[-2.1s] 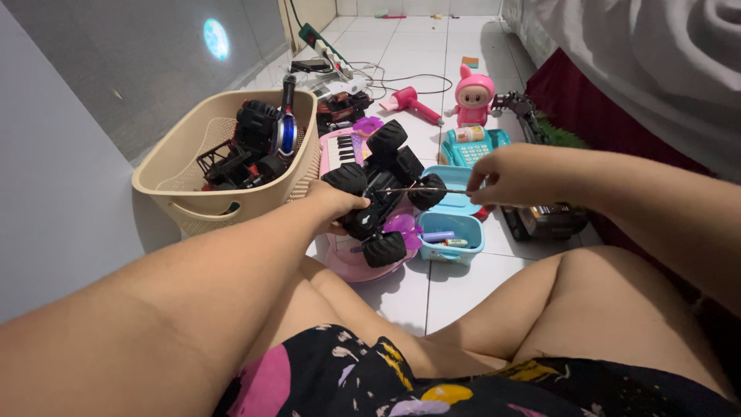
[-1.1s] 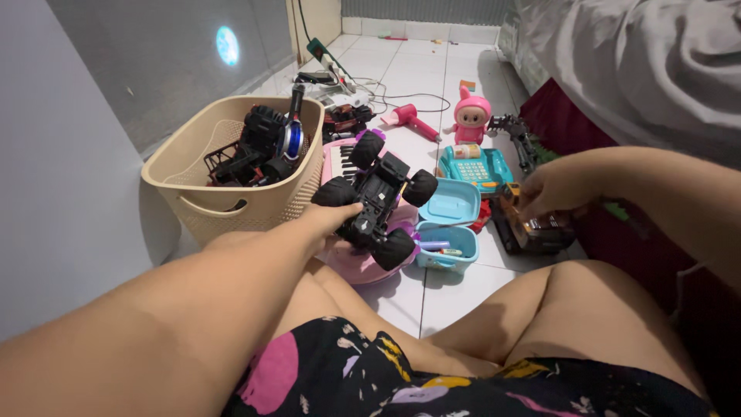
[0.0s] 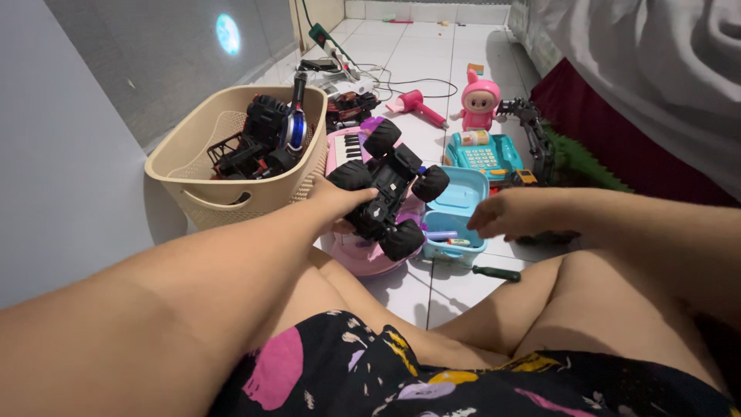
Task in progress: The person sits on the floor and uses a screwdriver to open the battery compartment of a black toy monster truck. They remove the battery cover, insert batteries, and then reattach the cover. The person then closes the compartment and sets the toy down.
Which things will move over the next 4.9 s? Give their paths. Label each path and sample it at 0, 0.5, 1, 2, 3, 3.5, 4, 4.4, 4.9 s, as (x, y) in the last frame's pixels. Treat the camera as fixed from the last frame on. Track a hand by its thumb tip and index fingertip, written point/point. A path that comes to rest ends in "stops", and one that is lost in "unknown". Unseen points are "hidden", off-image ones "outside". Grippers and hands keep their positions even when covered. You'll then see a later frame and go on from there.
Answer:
black toy monster truck: (388, 189) (380, 188) (373, 187) (374, 189) (381, 183) (380, 183) (384, 185) (383, 185) (377, 186)
black battery cover: (390, 184) (390, 184) hidden hidden (388, 176) (389, 175) (396, 180) (399, 177) (426, 157)
left hand: (375, 193)/(327, 181) (369, 191)/(338, 192) (363, 189)/(347, 201) (366, 191)/(336, 199) (365, 191)/(345, 204) (365, 191)/(344, 205) (372, 194)/(346, 206) (366, 193)/(341, 205) (362, 193)/(351, 202)
right hand: (482, 236)/(473, 229) (422, 191)/(419, 181) (379, 195)/(380, 171) (379, 193)/(381, 167) (403, 187)/(401, 190) (398, 182)/(402, 187) (406, 189)/(405, 194) (415, 185)/(412, 188) (442, 166)/(434, 171)

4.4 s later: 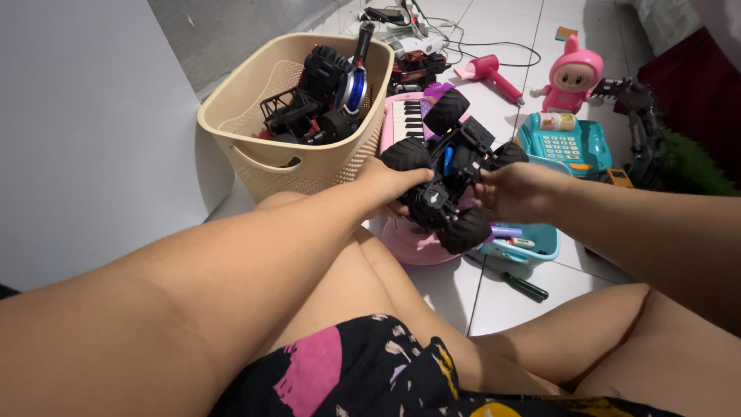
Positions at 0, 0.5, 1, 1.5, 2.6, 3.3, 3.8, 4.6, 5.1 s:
black battery cover: (469, 162) (506, 144) (542, 136) (561, 144) (564, 154) (535, 196) (529, 190) hidden hidden
blue battery: (448, 160) (448, 160) (448, 160) (448, 160) (448, 160) (448, 160) (448, 160) (456, 162) (475, 156)
left hand: (430, 176)/(397, 184) (423, 174)/(408, 182) (410, 180)/(365, 153) (411, 178)/(357, 155) (417, 170)/(375, 151) (415, 181)/(374, 162) (417, 174)/(376, 157) (431, 184)/(387, 152) (410, 163)/(379, 126)
right hand: (484, 173)/(480, 176) (523, 157)/(512, 161) (558, 150)/(546, 153) (583, 159)/(569, 162) (587, 173)/(577, 170) (550, 208)/(544, 207) (560, 160)/(545, 155) (444, 177)/(465, 185) (484, 150)/(476, 155)

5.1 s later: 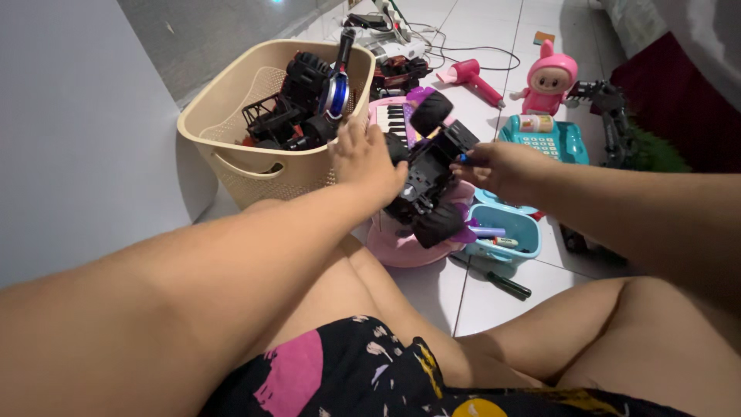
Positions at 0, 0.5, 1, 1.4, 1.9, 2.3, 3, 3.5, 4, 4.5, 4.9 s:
black toy monster truck: (426, 171) (444, 192) (440, 193) (439, 192) (436, 190) stops
blue battery: (463, 158) (478, 157) (482, 170) (470, 174) (464, 171) (470, 176) hidden hidden hidden hidden hidden
left hand: (400, 165)/(369, 129) (446, 196)/(446, 177) (437, 202)/(443, 190) (432, 200)/(433, 190) (426, 202)/(432, 189) (429, 201)/(434, 189) (423, 196)/(435, 187) (427, 204)/(431, 192) (426, 200)/(428, 193) (424, 202)/(428, 194) (427, 194)/(426, 182)
right hand: (474, 152)/(466, 157) (482, 151)/(488, 158) (482, 154)/(485, 166) (477, 164)/(469, 169) (467, 170)/(468, 173) (472, 179)/(472, 181) (439, 205)/(447, 195) (439, 201)/(446, 202) (439, 201)/(448, 196) (439, 205)/(445, 197) (439, 198)/(448, 194)

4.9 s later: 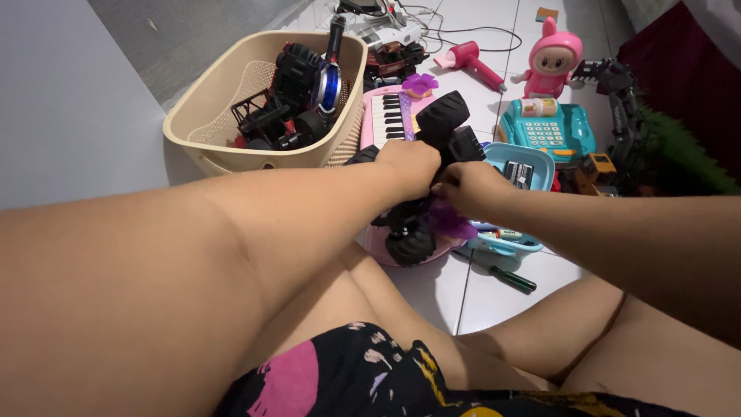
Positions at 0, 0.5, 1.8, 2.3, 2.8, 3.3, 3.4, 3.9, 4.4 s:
blue battery: hidden hidden hidden (484, 191) (522, 169) (593, 214) (591, 226) (531, 219) (491, 225)
left hand: (422, 188)/(420, 176) (422, 195)/(424, 182) (420, 197)/(421, 183) (420, 194)/(420, 178) (419, 160)/(419, 157) (407, 174)/(408, 153) (406, 168)/(410, 142) (460, 136)/(436, 88) (456, 135)/(430, 86)
right hand: (434, 191)/(443, 187) (438, 198)/(445, 190) (447, 196)/(439, 184) (453, 160)/(449, 168) (545, 129)/(502, 135) (606, 181)/(574, 185) (606, 193)/(576, 199) (547, 213)/(533, 214) (534, 216)/(522, 213)

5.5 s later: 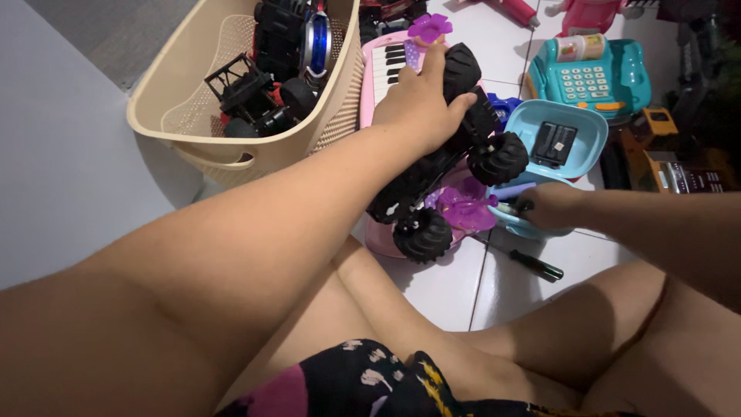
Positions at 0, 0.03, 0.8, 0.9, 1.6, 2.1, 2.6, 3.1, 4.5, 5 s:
black toy monster truck: (440, 156) (439, 157) (437, 161) (437, 162) (436, 186) (436, 186) (436, 186) (436, 186) (437, 170) (429, 167)
gray battery: hidden hidden (534, 179) (543, 165) (596, 132) (571, 163) (530, 156) (507, 179) (516, 215) (496, 214)
left hand: (470, 100)/(437, 39) (470, 100)/(438, 38) (469, 102)/(435, 36) (471, 104)/(433, 30) (509, 142)/(488, 154) (497, 154)/(489, 168) (457, 114)/(461, 111) (454, 126)/(459, 117) (422, 186)/(432, 172) (415, 179)/(430, 171)
right hand: (526, 215)/(522, 209) (525, 215)/(522, 210) (542, 174)/(538, 195) (553, 164)/(543, 185) (589, 138)/(552, 153) (565, 136)/(534, 144) (551, 162)/(532, 133) (496, 155)/(476, 162) (475, 180)/(467, 181) (488, 154)/(466, 147)

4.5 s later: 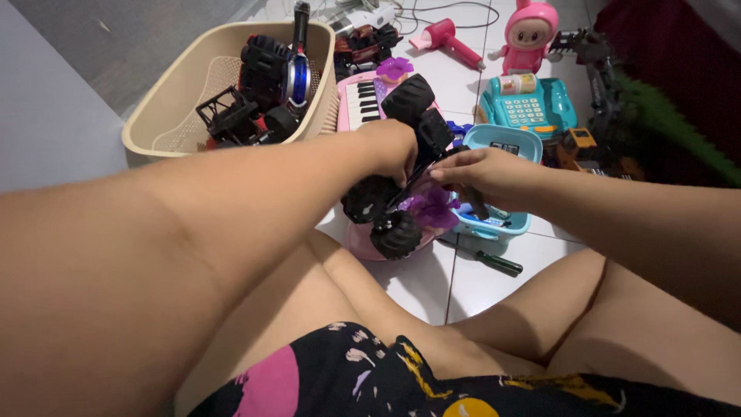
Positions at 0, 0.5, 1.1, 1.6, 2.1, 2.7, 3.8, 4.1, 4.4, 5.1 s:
gray battery: (476, 203) (457, 199) (465, 197) (473, 207) (463, 204) (459, 203) (457, 206) (457, 207) (453, 203) (451, 202)
right hand: (439, 175)/(432, 178) (445, 148)/(428, 145) (455, 147)/(444, 136) (445, 161)/(440, 172) (423, 181)/(419, 176) (436, 158)/(432, 165) (409, 181)/(408, 178) (410, 180)/(415, 180) (411, 174)/(412, 176) (410, 166)/(412, 170)

